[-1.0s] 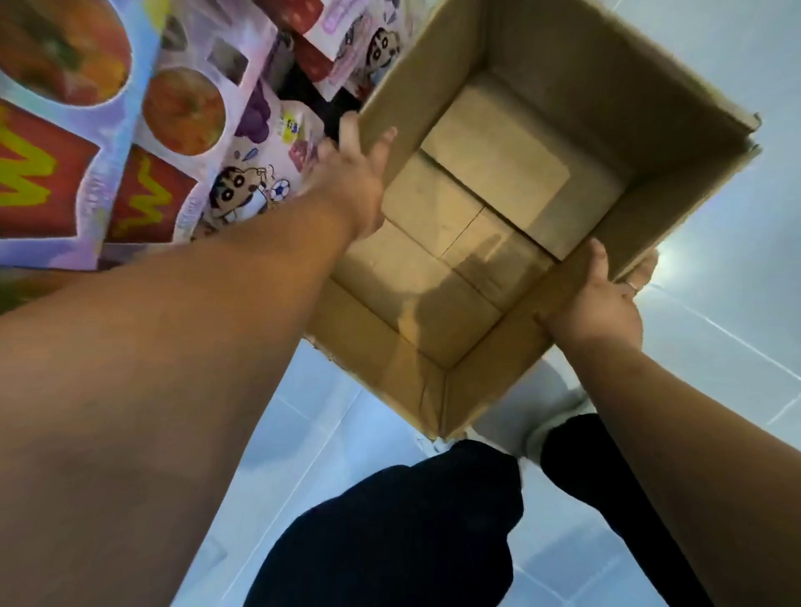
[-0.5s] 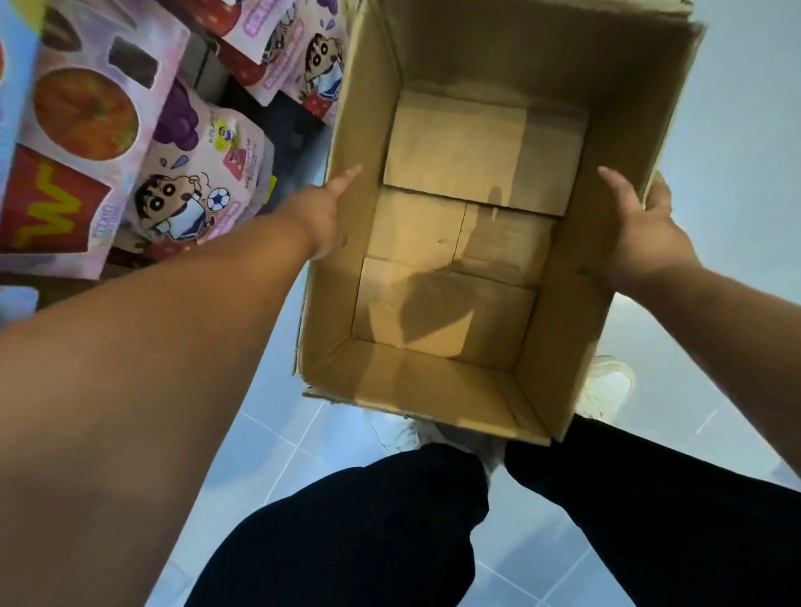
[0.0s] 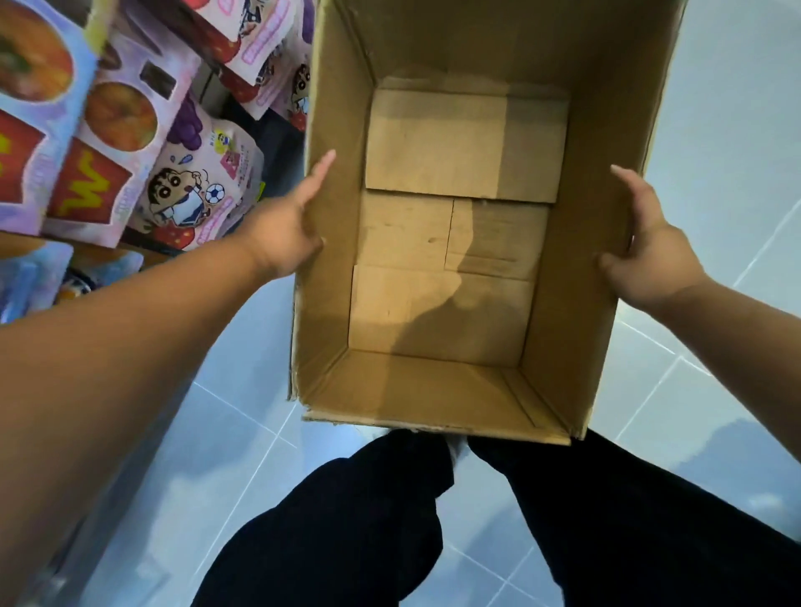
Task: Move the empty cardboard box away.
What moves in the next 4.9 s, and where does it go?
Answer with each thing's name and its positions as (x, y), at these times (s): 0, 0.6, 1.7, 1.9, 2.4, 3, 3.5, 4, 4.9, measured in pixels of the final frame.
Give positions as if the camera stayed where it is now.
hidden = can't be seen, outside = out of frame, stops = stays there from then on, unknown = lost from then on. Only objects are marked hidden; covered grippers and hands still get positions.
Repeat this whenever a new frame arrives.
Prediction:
empty brown cardboard box: (469, 207) hidden hidden hidden hidden hidden hidden outside outside

